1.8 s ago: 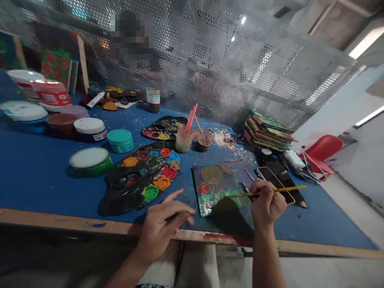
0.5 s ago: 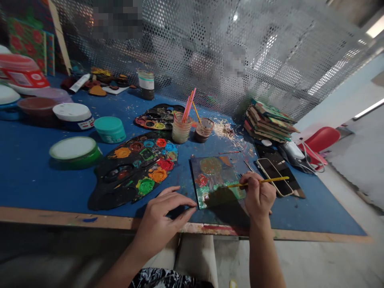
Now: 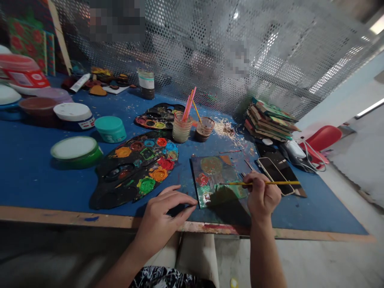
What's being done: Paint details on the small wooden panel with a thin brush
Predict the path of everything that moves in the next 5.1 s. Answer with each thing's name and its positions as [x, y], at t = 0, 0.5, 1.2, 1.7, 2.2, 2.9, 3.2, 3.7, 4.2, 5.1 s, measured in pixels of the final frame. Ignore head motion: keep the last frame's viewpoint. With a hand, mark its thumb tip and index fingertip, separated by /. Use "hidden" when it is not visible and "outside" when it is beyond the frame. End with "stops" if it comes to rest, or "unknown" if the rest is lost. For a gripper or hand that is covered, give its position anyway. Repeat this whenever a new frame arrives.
thin yellow paintbrush: [259, 183] [240, 99] [203, 111] [202, 111] [210, 104] [259, 83] [172, 151] [169, 155] [169, 159] [253, 133]
right hand: [256, 179]/[244, 186] [234, 94]/[233, 101] [200, 114]/[202, 119] [198, 115]/[201, 120] [205, 99]/[207, 109] [254, 72]/[240, 90] [154, 156]/[163, 169] [152, 160]/[162, 172] [153, 162]/[161, 173] [254, 125]/[249, 134]

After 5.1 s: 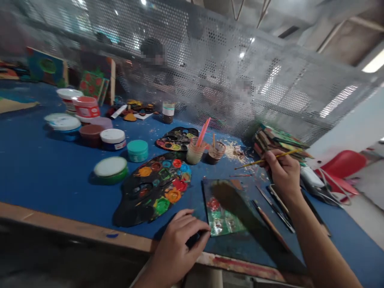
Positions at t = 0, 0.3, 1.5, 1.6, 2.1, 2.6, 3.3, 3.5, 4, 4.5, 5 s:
thin yellow paintbrush: [265, 160] [264, 173] [270, 175] [269, 177] [270, 177] [270, 176] [271, 176] [274, 177] [272, 177] [274, 180] [273, 181]
right hand: [266, 153]/[262, 160] [266, 168]/[263, 176] [269, 171]/[266, 181] [268, 172]/[265, 183] [268, 172]/[264, 182] [268, 172]/[263, 180] [270, 172]/[266, 181] [272, 171]/[268, 182] [271, 172]/[268, 182] [273, 174]/[269, 186] [272, 175]/[269, 187]

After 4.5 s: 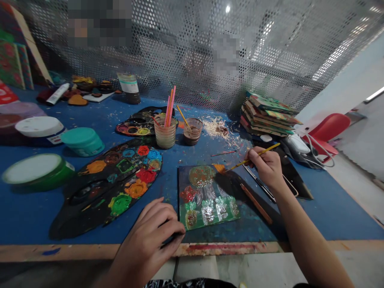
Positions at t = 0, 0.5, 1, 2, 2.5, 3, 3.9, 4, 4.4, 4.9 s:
thin yellow paintbrush: [252, 158] [251, 159] [247, 157] [255, 154] [267, 150] [261, 151] [259, 154] [259, 154] [261, 153] [255, 127]
left hand: [178, 227]/[182, 236] [178, 227]/[182, 236] [178, 227]/[182, 236] [179, 229]/[183, 236] outside unknown
right hand: [250, 151]/[247, 164] [249, 152]/[247, 166] [244, 154]/[241, 163] [250, 148]/[246, 159] [266, 142]/[260, 150] [261, 146]/[256, 151] [256, 149]/[253, 153] [257, 149]/[254, 153] [262, 148]/[257, 152] [253, 123]/[253, 125]

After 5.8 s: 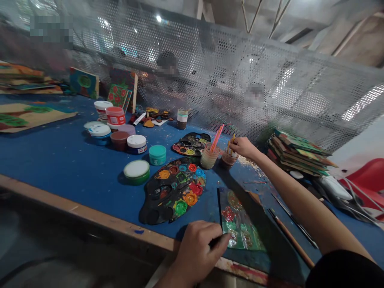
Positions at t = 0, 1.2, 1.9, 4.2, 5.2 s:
thin yellow paintbrush: [232, 144] [243, 146] [319, 176] [226, 151] hidden
left hand: [226, 232]/[213, 249] [224, 229]/[224, 238] [223, 224]/[228, 227] [154, 252]/[170, 220] [165, 229]/[161, 185]
right hand: [230, 144]/[233, 150] [244, 141]/[243, 146] [329, 174]/[321, 178] [215, 151]/[214, 153] unknown

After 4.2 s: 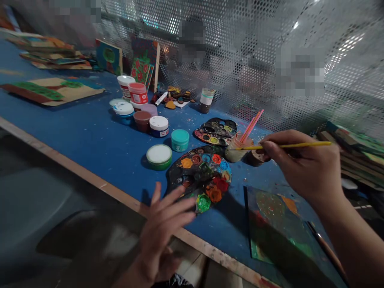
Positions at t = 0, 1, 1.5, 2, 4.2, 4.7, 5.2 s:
thin yellow paintbrush: [279, 146] hidden hidden [337, 255] hidden hidden hidden
purple paint jar: [152, 113] [152, 113] [152, 113] [152, 113] [152, 113] [167, 106] [188, 95]
purple jar lid: [149, 108] [149, 108] [149, 108] [149, 108] [149, 108] [165, 99] [188, 87]
left hand: [180, 258]/[196, 219] [189, 227]/[185, 175] [203, 231]/[201, 200] [191, 225]/[202, 216] [147, 88]/[143, 86] unknown

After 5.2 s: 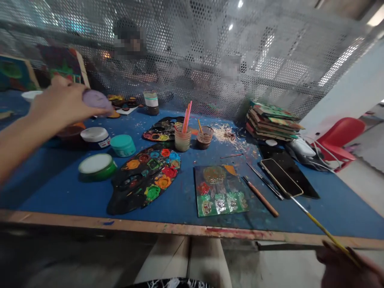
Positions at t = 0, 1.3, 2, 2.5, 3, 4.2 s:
thin yellow paintbrush: hidden [316, 277] [269, 201] [273, 219] [246, 188] [241, 282]
purple paint jar: [96, 106] [243, 228] [252, 205] [240, 210] [236, 201] [197, 211]
purple jar lid: [96, 98] [228, 215] [252, 192] [224, 211] [187, 198] hidden
left hand: [118, 111]/[94, 100] [240, 220]/[227, 223] [134, 180]/[172, 144] [219, 235]/[236, 215] [186, 206]/[190, 188] [194, 224]/[185, 212]

